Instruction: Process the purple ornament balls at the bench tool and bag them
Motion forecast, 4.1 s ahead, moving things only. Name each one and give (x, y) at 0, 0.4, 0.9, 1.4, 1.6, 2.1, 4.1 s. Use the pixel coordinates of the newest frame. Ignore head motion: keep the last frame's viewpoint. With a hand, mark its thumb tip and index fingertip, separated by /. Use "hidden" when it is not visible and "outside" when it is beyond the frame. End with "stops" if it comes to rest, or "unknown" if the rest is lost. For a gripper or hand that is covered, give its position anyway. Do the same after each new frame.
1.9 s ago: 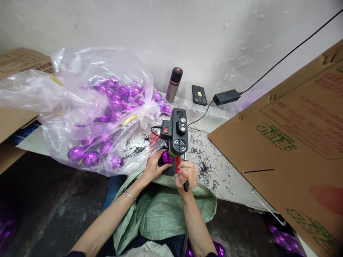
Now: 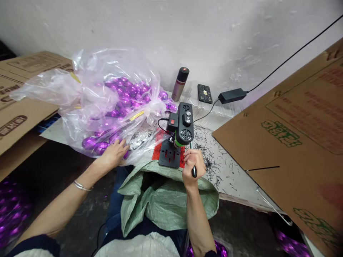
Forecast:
clear plastic bag of purple balls: (110, 111) (110, 111) (110, 111) (110, 111) (110, 111) (110, 111) (114, 102)
black drill press lever: (193, 166) (193, 166) (193, 166) (192, 166) (193, 166) (198, 161) (198, 161)
purple ornament ball: (125, 152) (124, 146) (129, 145) (127, 132) (132, 135) (141, 151) (134, 155)
left hand: (122, 158)/(129, 150) (121, 151)/(126, 143) (130, 151)/(134, 138) (132, 138)/(132, 126) (137, 143)/(134, 129) (142, 154)/(135, 141) (96, 53)/(85, 57)
right hand: (192, 155)/(183, 163) (191, 156)/(184, 163) (191, 156)/(184, 164) (192, 157)/(183, 164) (190, 157)/(183, 160) (152, 160)/(152, 151) (127, 161)/(138, 144)

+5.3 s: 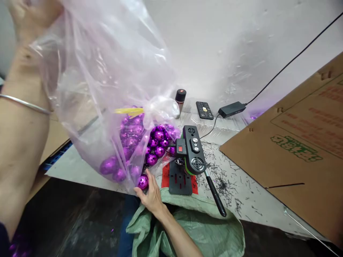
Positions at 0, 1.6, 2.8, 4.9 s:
purple ornament ball: (143, 182) (141, 184) (140, 185) (181, 174)
right hand: (135, 188)/(146, 169) (133, 192)/(143, 172) (133, 191)/(140, 172) (208, 218)/(206, 205)

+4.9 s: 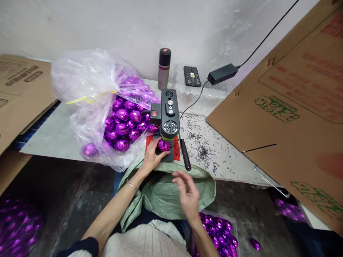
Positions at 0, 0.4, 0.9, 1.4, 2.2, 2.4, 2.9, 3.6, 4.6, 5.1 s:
black drill press lever: (185, 154) (185, 158) (180, 162) (180, 163) (184, 161) (184, 161) (184, 161) (188, 157) (183, 161) (180, 163)
purple ornament ball: (163, 145) (165, 145) (165, 145) (165, 145) (157, 183) (151, 183) hidden hidden hidden hidden
purple ornament ball: (122, 145) (122, 145) (122, 145) (122, 145) (122, 145) (122, 145) (121, 143) (157, 145) (162, 144) (162, 144)
left hand: (168, 150)/(162, 138) (170, 151)/(163, 138) (170, 151)/(163, 139) (169, 150)/(164, 139) (161, 195)/(158, 173) (143, 174)/(145, 164) (131, 149)/(129, 138) (163, 150)/(156, 140) (168, 151)/(164, 139) (169, 152)/(164, 140)
right hand: (182, 177)/(182, 168) (175, 163)/(175, 152) (177, 159)/(173, 164) (180, 161)/(173, 163) (182, 149)/(175, 161) (180, 150)/(174, 161) (180, 150)/(175, 163) (183, 143)/(178, 159) (180, 152)/(175, 163) (179, 159)/(173, 164)

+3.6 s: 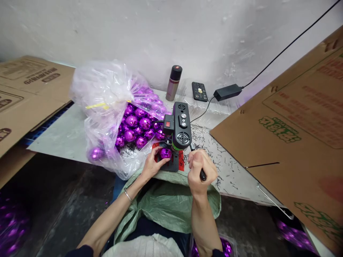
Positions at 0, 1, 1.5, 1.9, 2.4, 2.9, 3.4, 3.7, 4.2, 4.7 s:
black drill press lever: (200, 169) (194, 173) (188, 174) (188, 173) (197, 171) (198, 169) (197, 170) (196, 170) (196, 171) (192, 173)
purple ornament ball: (166, 153) (170, 154) (170, 154) (170, 154) (169, 156) (149, 192) hidden hidden hidden hidden
purple ornament ball: (141, 143) (141, 143) (141, 143) (141, 143) (141, 143) (141, 141) (153, 152) (163, 153) (169, 153) (170, 154)
left hand: (169, 158)/(162, 148) (173, 160)/(169, 148) (174, 161)/(170, 148) (173, 160)/(169, 148) (174, 160)/(170, 147) (146, 146)/(143, 136) (153, 153)/(150, 145) (166, 158)/(160, 148) (171, 158)/(166, 148) (172, 160)/(169, 147)
right hand: (195, 155)/(189, 170) (191, 163)/(184, 173) (188, 170)/(180, 174) (188, 171)/(180, 174) (193, 161)/(185, 171) (194, 159)/(186, 172) (194, 158)/(186, 171) (193, 159)/(186, 171) (193, 160)/(185, 170) (189, 164)/(181, 172)

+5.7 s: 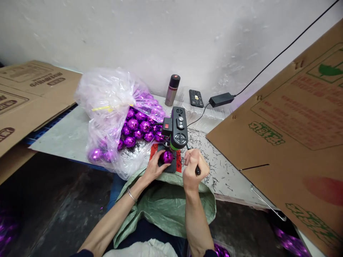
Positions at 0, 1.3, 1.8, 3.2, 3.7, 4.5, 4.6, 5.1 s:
black drill press lever: (196, 166) (195, 167) (193, 168) (184, 172) (191, 168) stops
purple ornament ball: (130, 142) (162, 154) (169, 155) (168, 155) (161, 172) hidden hidden hidden
purple ornament ball: (149, 136) (149, 136) (149, 136) (149, 136) (149, 136) (151, 148) (153, 152) (164, 155)
left hand: (169, 164)/(166, 152) (164, 157)/(159, 148) (171, 161)/(167, 149) (171, 161)/(167, 149) (158, 159)/(156, 146) (155, 150)/(151, 140) (153, 153)/(152, 143) (168, 160)/(163, 149)
right hand: (192, 153)/(185, 166) (190, 154)/(185, 167) (189, 156)/(182, 167) (185, 166)/(178, 172) (190, 157)/(182, 169) (189, 159)/(181, 169) stops

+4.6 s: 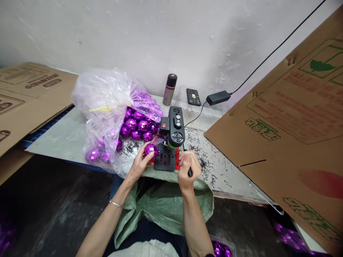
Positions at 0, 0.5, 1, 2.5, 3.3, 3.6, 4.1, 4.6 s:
purple ornament ball: (151, 151) (163, 154) (166, 154) (167, 154) (152, 181) hidden hidden hidden
purple ornament ball: hidden hidden hidden hidden (142, 125) (142, 126) (156, 154) (162, 154)
left hand: (152, 152)/(150, 142) (167, 159)/(161, 148) (169, 160)/(165, 148) (171, 161)/(166, 148) (147, 129)/(142, 121) (148, 129)/(141, 121) (154, 154)/(155, 146) (165, 158)/(161, 149)

